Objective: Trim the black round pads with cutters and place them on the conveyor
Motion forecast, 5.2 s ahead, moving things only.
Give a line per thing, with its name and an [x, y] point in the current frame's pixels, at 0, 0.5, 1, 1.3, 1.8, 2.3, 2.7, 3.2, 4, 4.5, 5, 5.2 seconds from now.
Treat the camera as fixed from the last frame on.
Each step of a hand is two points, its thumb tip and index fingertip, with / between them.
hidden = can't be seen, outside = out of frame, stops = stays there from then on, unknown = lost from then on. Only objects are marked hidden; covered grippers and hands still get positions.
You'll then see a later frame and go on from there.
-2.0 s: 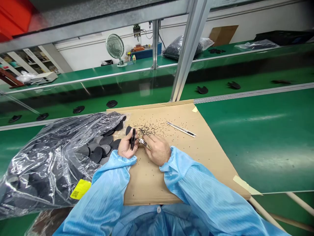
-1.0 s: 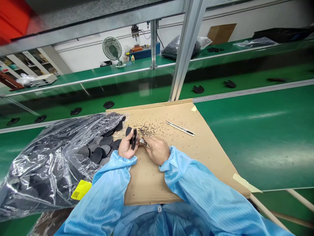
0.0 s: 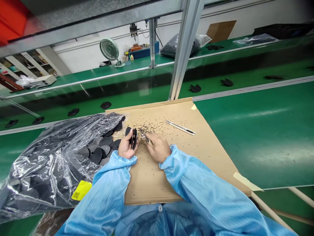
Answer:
small cutters with cream handles: [146, 138] [155, 133] [163, 128] [164, 128] [160, 130] [158, 132] [158, 132] [156, 132] [156, 135] stops
stack of black round pads: [134, 139] [139, 137] [143, 132] [145, 131] [145, 134] stops
left hand: [133, 131]/[134, 129] [136, 129]/[134, 129] [137, 129]/[134, 128] [137, 131]/[134, 128] [138, 131]/[135, 133] [140, 132]/[138, 131] [144, 135]/[143, 130] [145, 136]/[144, 132] [148, 140]/[146, 133] [147, 140]/[144, 135] [144, 137]/[144, 133] [144, 136]/[144, 133]
right hand: [146, 142]/[142, 136] [147, 136]/[148, 131] [154, 129]/[156, 126] [156, 128]/[158, 125] [152, 131]/[153, 128] [150, 134]/[152, 131] [150, 134]/[152, 132] [149, 135]/[151, 133] [148, 138]/[150, 134] stops

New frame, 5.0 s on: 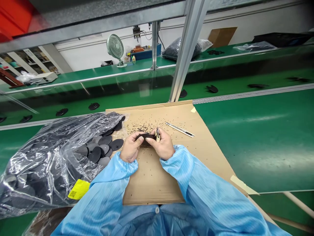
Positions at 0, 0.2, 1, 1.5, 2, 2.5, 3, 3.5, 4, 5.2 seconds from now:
small cutters with cream handles: [158, 136] [157, 136] [152, 141] [154, 140] [162, 133] [159, 135] [160, 135] [160, 134] [166, 129] [162, 131]
stack of black round pads: [146, 136] [145, 136] [143, 136] [142, 134] [142, 135] [145, 138] [146, 138] [139, 138] [135, 129] hidden
left hand: [144, 137]/[144, 133] [143, 136]/[143, 134] [146, 140]/[141, 125] [146, 138]/[137, 124] [137, 137]/[140, 135] [136, 141]/[144, 137] [138, 141]/[146, 138] [144, 138]/[137, 135] [137, 128]/[136, 125] [146, 132]/[145, 129]
right hand: [147, 138]/[152, 136] [147, 138]/[151, 136] [151, 141]/[147, 141] [148, 140]/[148, 138] [151, 134]/[151, 129] [151, 135]/[152, 132] [153, 136]/[155, 131] [151, 138]/[149, 133] [157, 128]/[159, 125] [154, 131]/[155, 126]

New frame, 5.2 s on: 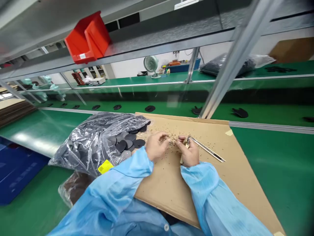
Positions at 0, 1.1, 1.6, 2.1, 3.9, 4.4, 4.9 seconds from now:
small cutters with cream handles: [186, 144] hidden [176, 144] [177, 146] hidden [181, 138] [167, 139]
left hand: [169, 140]/[168, 137] [170, 143]/[175, 140] [168, 142]/[173, 142] [168, 143]/[171, 144] [165, 137]/[162, 132] [158, 131]/[157, 130] [155, 130]/[154, 129]

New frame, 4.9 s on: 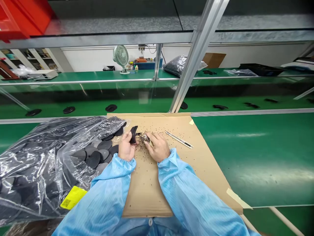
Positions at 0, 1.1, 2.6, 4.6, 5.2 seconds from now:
small cutters with cream handles: [147, 139] [152, 138] [144, 147] [134, 126] [157, 134]
stack of black round pads: [133, 134] [132, 130] [136, 143] [139, 140] [139, 135]
left hand: [133, 131]/[132, 130] [136, 133]/[130, 130] [137, 135]/[138, 133] [141, 133]/[144, 134] [142, 134]/[138, 130]
right hand: [145, 141]/[145, 133] [149, 139]/[148, 133] [146, 150]/[140, 145] [125, 131]/[125, 129] [149, 135]/[150, 135]

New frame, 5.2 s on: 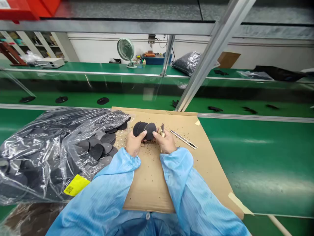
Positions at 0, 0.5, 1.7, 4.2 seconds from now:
small cutters with cream handles: [162, 132] [160, 134] [157, 138] [165, 133]
stack of black round pads: [144, 130] [145, 132] [145, 132] [139, 126]
left hand: [147, 131]/[143, 126] [148, 131]/[144, 125] [144, 130]/[145, 131] [142, 116]/[141, 116]
right hand: [154, 131]/[155, 132] [153, 134]/[154, 135] [150, 136]/[148, 133] [159, 129]/[160, 125]

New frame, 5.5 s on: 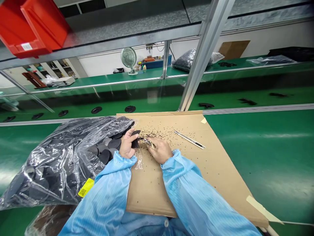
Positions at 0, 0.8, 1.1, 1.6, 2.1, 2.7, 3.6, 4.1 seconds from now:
small cutters with cream handles: [148, 142] [149, 150] [150, 149] [150, 145] [146, 148] [146, 148] [163, 136] [106, 149]
stack of black round pads: [135, 140] [138, 137] [138, 137] [134, 137] [137, 141] [139, 143] [143, 132] hidden
left hand: [139, 134]/[135, 128] [136, 131]/[136, 130] [134, 130]/[134, 131] [136, 131]/[136, 130] [141, 134]/[141, 133] [142, 135]/[142, 134] [140, 132]/[136, 129] unknown
right hand: [149, 144]/[145, 140] [143, 151]/[140, 144] [145, 148]/[141, 140] [147, 146]/[144, 139] [145, 149]/[144, 145] [150, 151]/[147, 149] [153, 132]/[153, 130] [103, 156]/[108, 149]

